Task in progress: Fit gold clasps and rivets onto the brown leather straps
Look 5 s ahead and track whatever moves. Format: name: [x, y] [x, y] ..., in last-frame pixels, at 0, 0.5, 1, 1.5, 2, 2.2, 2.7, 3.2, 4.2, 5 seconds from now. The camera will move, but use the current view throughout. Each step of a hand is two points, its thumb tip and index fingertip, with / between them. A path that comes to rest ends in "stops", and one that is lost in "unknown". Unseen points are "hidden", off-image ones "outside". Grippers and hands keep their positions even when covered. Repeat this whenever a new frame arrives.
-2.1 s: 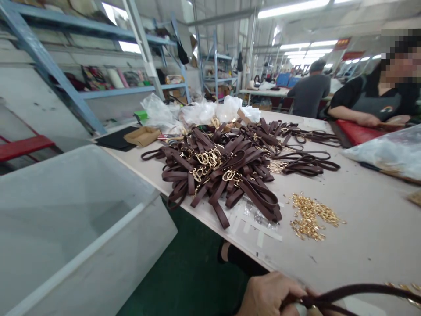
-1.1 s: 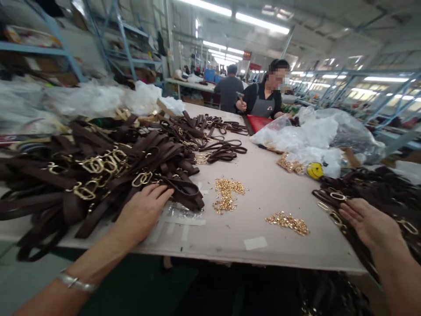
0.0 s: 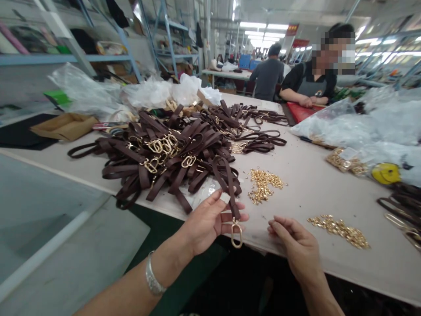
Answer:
brown leather strap with gold clasp: [232, 195] [250, 220] [256, 226] [270, 233] [280, 241] [272, 236] [256, 230] [264, 237] [268, 233] [297, 227]
small gold rivet: hidden [256, 247] [251, 249] [258, 256] [254, 252] [253, 251] [249, 247] hidden hidden hidden
left hand: [229, 198]/[233, 192] [254, 246]/[260, 233] [246, 254]/[262, 239] [244, 262]/[261, 245] [245, 263]/[265, 250] [252, 259]/[265, 245] [253, 254]/[257, 240] [252, 252]/[256, 234] [246, 256]/[259, 249] [257, 249]/[268, 242]
right hand: [273, 224]/[272, 220] [259, 248]/[257, 246] [251, 252]/[250, 251] [257, 261]/[258, 262] [258, 259]/[267, 259] [257, 255]/[265, 254] [314, 222]/[307, 217] [306, 220]/[302, 216] [260, 254]/[265, 249] [292, 237]/[279, 233]

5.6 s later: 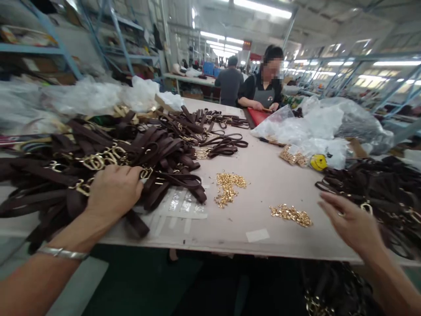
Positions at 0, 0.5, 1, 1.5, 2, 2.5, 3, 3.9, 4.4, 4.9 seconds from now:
brown leather strap with gold clasp: hidden [148, 169] [198, 236] [199, 242] [210, 237] [216, 242] [217, 238] [219, 233] [222, 237] [228, 241]
small gold rivet: hidden hidden hidden [227, 227] [204, 264] [206, 260] [209, 256] hidden hidden hidden
left hand: [141, 178]/[143, 175] [132, 189]/[138, 191] [185, 271]/[187, 262] [195, 267]/[200, 260] [199, 269]/[208, 250] [196, 277]/[209, 255] [210, 265]/[215, 247] [211, 262]/[213, 240] [212, 267]/[215, 259] [206, 272]/[215, 261]
right hand: [322, 200]/[323, 194] [217, 217]/[215, 208] [225, 214]/[223, 213] [229, 229]/[229, 225] [204, 264]/[204, 263] [207, 265]/[211, 266] [262, 218]/[262, 215] [247, 234]/[249, 230] [219, 268]/[215, 267] [217, 266]/[223, 260]

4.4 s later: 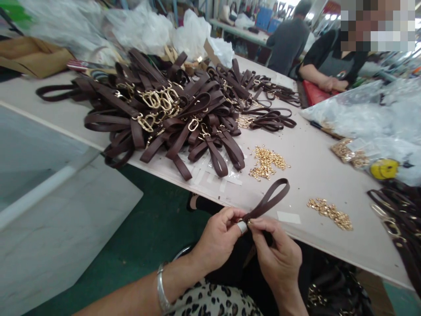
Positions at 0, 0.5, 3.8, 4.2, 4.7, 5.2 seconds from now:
brown leather strap with gold clasp: [263, 205] [270, 210] hidden hidden hidden hidden
brown leather strap with gold clasp: hidden hidden hidden [243, 193] [257, 201] [258, 207]
small gold rivet: hidden hidden hidden [266, 215] [260, 227] [249, 230]
right hand: [255, 229]/[253, 227] [254, 226]/[261, 225] [275, 185]/[268, 187] [267, 215]/[266, 209] [261, 233]/[261, 228] [251, 231]/[249, 229]

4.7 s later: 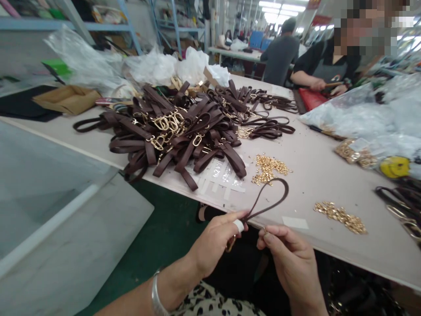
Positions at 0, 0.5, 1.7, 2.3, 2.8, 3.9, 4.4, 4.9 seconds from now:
brown leather strap with gold clasp: [258, 205] [260, 211] [269, 209] [270, 211] [263, 204] [278, 220] [290, 218] outside
small gold rivet: [262, 230] [253, 234] [258, 225] hidden hidden hidden hidden hidden
left hand: [243, 222]/[253, 217] [248, 236]/[256, 233] [256, 233]/[261, 225] [251, 221]/[256, 211] [256, 227]/[260, 217] [260, 235]/[263, 236] [257, 242]/[263, 229] [200, 187]/[205, 179]
right hand: [264, 235]/[264, 231] [255, 234]/[253, 233] [272, 226]/[276, 225] [317, 208]/[311, 203] [265, 225]/[268, 221] [263, 239]/[264, 225] [289, 227]/[272, 225] outside

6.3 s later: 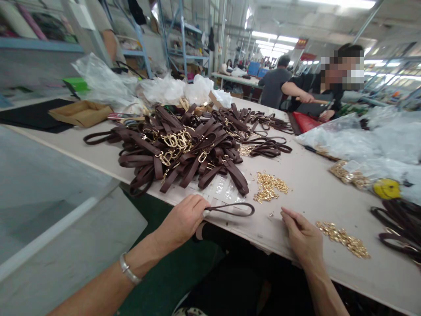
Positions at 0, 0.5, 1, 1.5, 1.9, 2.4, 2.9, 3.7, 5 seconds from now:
brown leather strap with gold clasp: [225, 209] [256, 222] [259, 228] [270, 234] [272, 229] [268, 233] [265, 233] [266, 223] [277, 240]
left hand: [206, 212]/[212, 212] [248, 243]/[254, 231] [252, 248]/[262, 237] [248, 258]/[261, 242] [259, 242]/[261, 238] [262, 249]/[263, 243] [262, 249]/[264, 246] [259, 242]/[258, 238] unknown
right hand: [284, 215]/[283, 210] [255, 247]/[253, 244] [254, 247]/[252, 245] [256, 252]/[264, 255] [276, 243]/[277, 243] [323, 223]/[317, 217] [316, 220]/[308, 215] [282, 235]/[284, 231] [273, 259]/[265, 249]

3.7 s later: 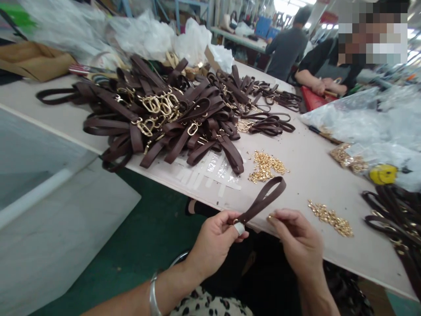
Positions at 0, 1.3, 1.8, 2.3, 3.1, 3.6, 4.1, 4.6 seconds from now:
brown leather strap with gold clasp: [257, 205] [268, 222] [313, 233] [393, 228] stops
brown leather strap with gold clasp: hidden hidden hidden [225, 133] [226, 163] [251, 192] [254, 202] [255, 203]
right hand: [273, 217]/[276, 214] [263, 244]/[254, 232] [313, 244]/[297, 240] [385, 207]/[383, 199] [266, 204]/[258, 198] [255, 221]/[258, 216] [252, 231]/[256, 230] [251, 230]/[248, 227]

